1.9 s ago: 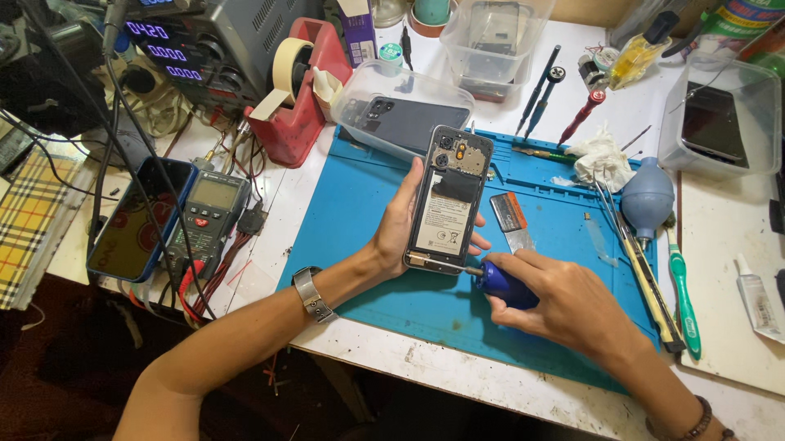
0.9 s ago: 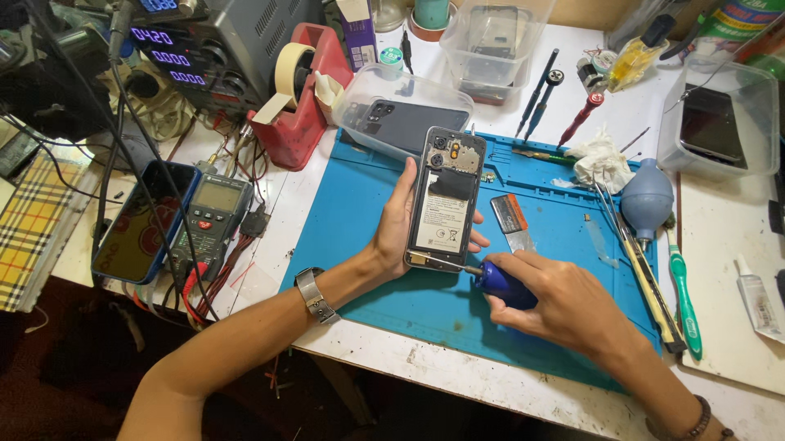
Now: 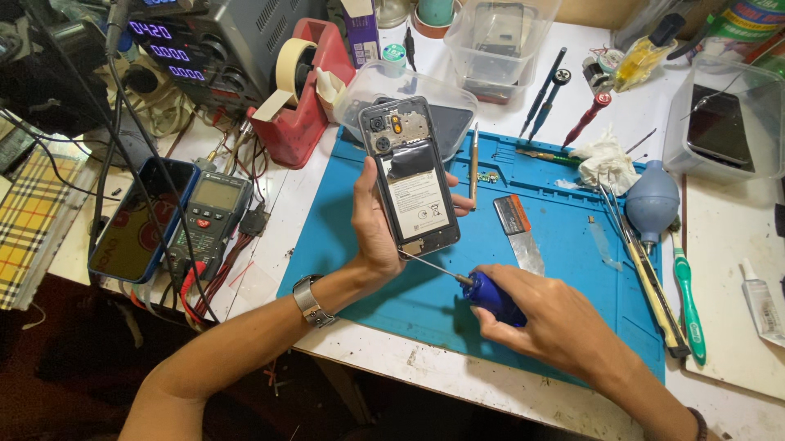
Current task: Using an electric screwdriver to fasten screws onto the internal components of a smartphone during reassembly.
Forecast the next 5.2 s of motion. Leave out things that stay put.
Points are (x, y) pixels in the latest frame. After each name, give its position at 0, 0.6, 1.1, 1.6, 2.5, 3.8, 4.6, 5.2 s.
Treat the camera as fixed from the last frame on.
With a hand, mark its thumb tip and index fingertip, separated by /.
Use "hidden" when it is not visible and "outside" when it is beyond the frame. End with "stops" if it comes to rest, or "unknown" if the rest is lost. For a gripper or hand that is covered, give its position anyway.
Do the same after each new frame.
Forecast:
opened smartphone with exposed battery: (410, 178) (410, 180) (415, 184) (444, 199) (449, 203) (462, 229) (496, 297) (494, 300)
blue electric screwdriver: (493, 298) (491, 316) (487, 318) (504, 301) (503, 303) (536, 283) (542, 291) (538, 284)
left hand: (370, 165)/(443, 175) (367, 167)/(442, 176) (376, 171)/(447, 177) (400, 170)/(482, 202) (407, 169)/(487, 202) (472, 246)/(488, 214) (469, 210)/(466, 211) (457, 193)/(450, 208)
right hand: (475, 325)/(477, 282) (468, 334)/(487, 333) (458, 328)/(484, 338) (483, 326)/(483, 303) (483, 331)/(485, 312) (525, 286)/(506, 265) (523, 283)/(492, 285) (520, 278)/(494, 287)

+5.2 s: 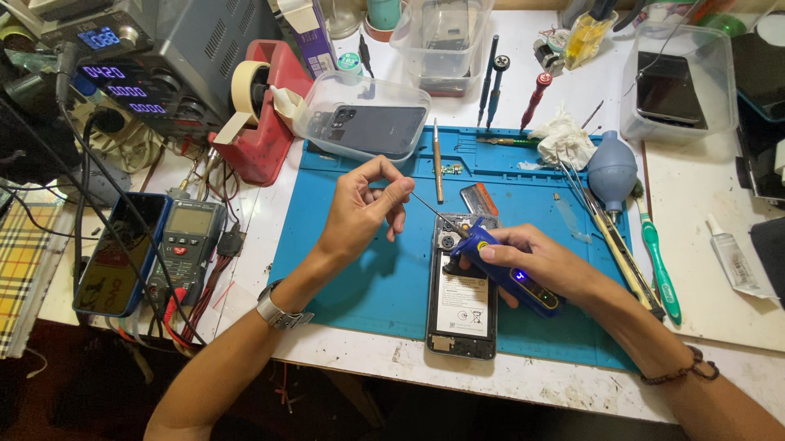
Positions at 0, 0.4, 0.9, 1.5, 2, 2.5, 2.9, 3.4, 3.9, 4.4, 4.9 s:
opened smartphone with exposed battery: (462, 285) (474, 272) (486, 251) (374, 178) (375, 180) (378, 180) (378, 181) (379, 182) (380, 182) (385, 186) (385, 186)
blue electric screwdriver: (502, 265) (521, 257) (542, 244) (523, 233) (505, 259) (502, 266) (504, 267) (505, 264) (498, 270) stops
left hand: (411, 187)/(408, 202) (390, 168)/(396, 194) (435, 213)/(458, 204) (331, 144)/(411, 172) (341, 143)/(410, 171) (341, 144)/(412, 172) (342, 147)/(413, 172) (344, 148)/(415, 172) (344, 149)/(414, 172) (351, 151)/(421, 179) (352, 152)/(421, 178)
right hand: (482, 260)/(463, 273) (502, 255)/(480, 260) (539, 230)/(504, 241) (503, 258)/(490, 224) (492, 290)/(483, 249) (491, 294)/(481, 261) (493, 295)/(481, 263) (492, 294)/(485, 263) (488, 298)/(480, 273) (484, 297)/(479, 272) (483, 303)/(474, 271)

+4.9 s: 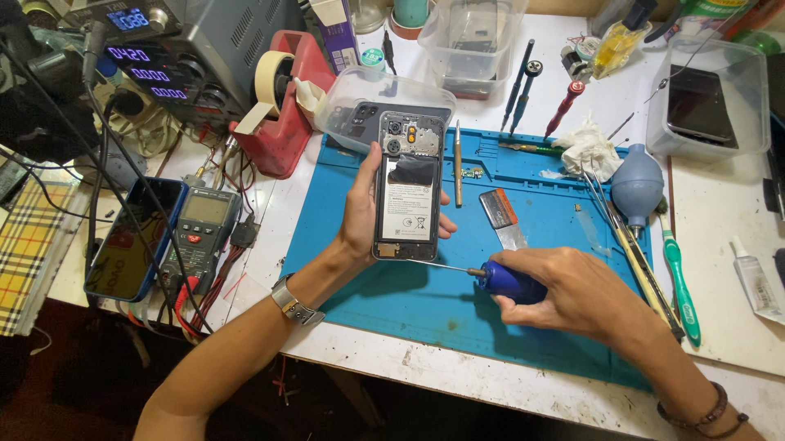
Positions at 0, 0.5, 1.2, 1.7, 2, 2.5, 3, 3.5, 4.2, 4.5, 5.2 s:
opened smartphone with exposed battery: (408, 187) (411, 190) (414, 192) (414, 194) (416, 195) (419, 197) (402, 183) (471, 184) (456, 272) (439, 249) (442, 255)
blue electric screwdriver: (510, 282) (509, 281) (505, 284) (500, 284) (501, 288) (496, 288) (537, 262) (551, 249) (540, 246) (543, 242) (531, 239)
left hand: (377, 150)/(445, 182) (383, 155)/(449, 188) (384, 155)/(451, 192) (383, 159)/(448, 188) (383, 162)/(449, 189) (389, 161)/(455, 190) (373, 152)/(434, 171) (418, 190)/(482, 180) (485, 263)/(492, 245) (452, 240)/(469, 180) (465, 243)/(485, 229)
right hand: (499, 312)/(490, 278) (497, 311)/(489, 272) (491, 313)/(485, 278) (483, 310)/(481, 276) (487, 315)/(483, 279) (478, 317)/(476, 282) (518, 284)/(509, 264) (550, 234)/(508, 223) (528, 242)/(510, 232) (523, 267)/(524, 240) (509, 257)/(515, 235)

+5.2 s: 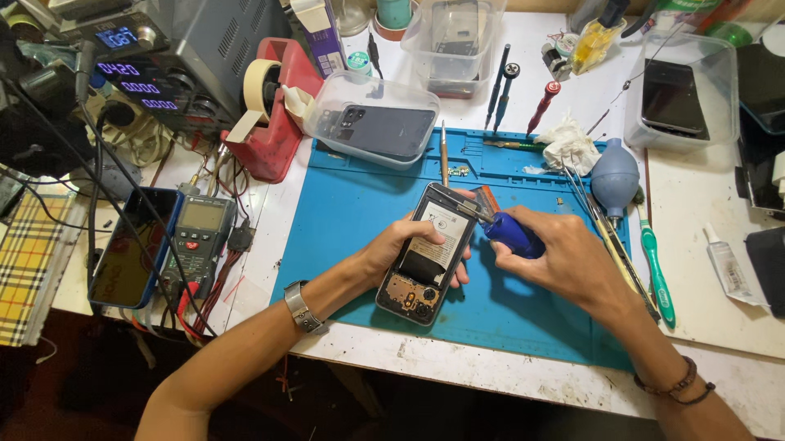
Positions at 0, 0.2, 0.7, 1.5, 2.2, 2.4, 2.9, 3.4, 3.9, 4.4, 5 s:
blue electric screwdriver: (512, 234) (516, 233) (527, 230) (522, 233) (524, 235) (520, 239) (533, 232) (517, 245) (510, 252) (509, 249) (507, 262)
left hand: (448, 242)/(467, 227) (445, 223)/(479, 210) (429, 177)/(487, 206) (437, 183)/(481, 219) (435, 189)/(484, 212) (436, 189)/(487, 215) (429, 180)/(484, 240) (428, 179)/(483, 216) (432, 182)/(482, 211) stops
right hand: (491, 252)/(497, 231) (495, 254)/(504, 228) (504, 251)/(514, 226) (505, 257)/(511, 231) (500, 254)/(510, 227) (501, 259)/(507, 232) (514, 255)/(526, 229) (502, 269)/(505, 244) (496, 275)/(493, 241) (495, 273)/(496, 240) (495, 286)/(486, 248)

